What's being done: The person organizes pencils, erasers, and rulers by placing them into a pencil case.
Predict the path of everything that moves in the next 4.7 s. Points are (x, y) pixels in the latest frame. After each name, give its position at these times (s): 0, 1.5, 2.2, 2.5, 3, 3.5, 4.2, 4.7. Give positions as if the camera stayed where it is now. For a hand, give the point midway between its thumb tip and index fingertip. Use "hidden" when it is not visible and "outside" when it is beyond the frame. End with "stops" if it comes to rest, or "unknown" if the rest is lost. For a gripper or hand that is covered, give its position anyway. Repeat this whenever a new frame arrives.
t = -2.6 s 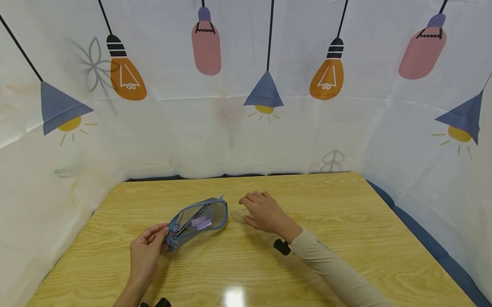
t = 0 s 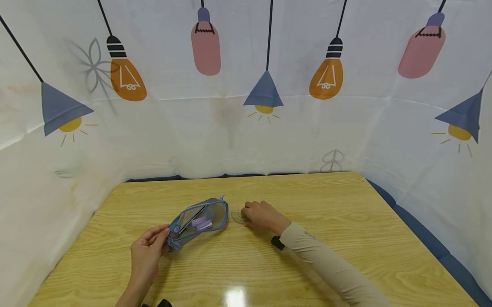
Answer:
clear plastic protractor ruler: (239, 217) (238, 217) (240, 217) hidden hidden hidden (237, 210) (230, 211)
right hand: (245, 224) (244, 223) (248, 223) (249, 222) (248, 218) (249, 212) (245, 212) (238, 214)

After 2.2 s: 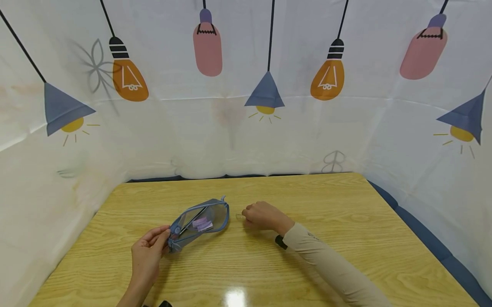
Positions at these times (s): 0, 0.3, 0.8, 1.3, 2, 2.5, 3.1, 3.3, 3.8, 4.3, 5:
blue mesh pencil case: (198, 223) (199, 223) (199, 223) (199, 221) (201, 220) (204, 219) (207, 219) stops
clear plastic protractor ruler: (241, 217) hidden hidden hidden (238, 210) (231, 212) (224, 213) (221, 214) (214, 216) (209, 219) (205, 222)
left hand: (167, 230) (168, 230) (168, 229) (168, 228) (170, 227) (174, 226) (178, 226) (179, 226) stops
right hand: (249, 223) (250, 222) (249, 219) (250, 213) (246, 213) (239, 214) (231, 217) (228, 217) (220, 218) (215, 218) (213, 221)

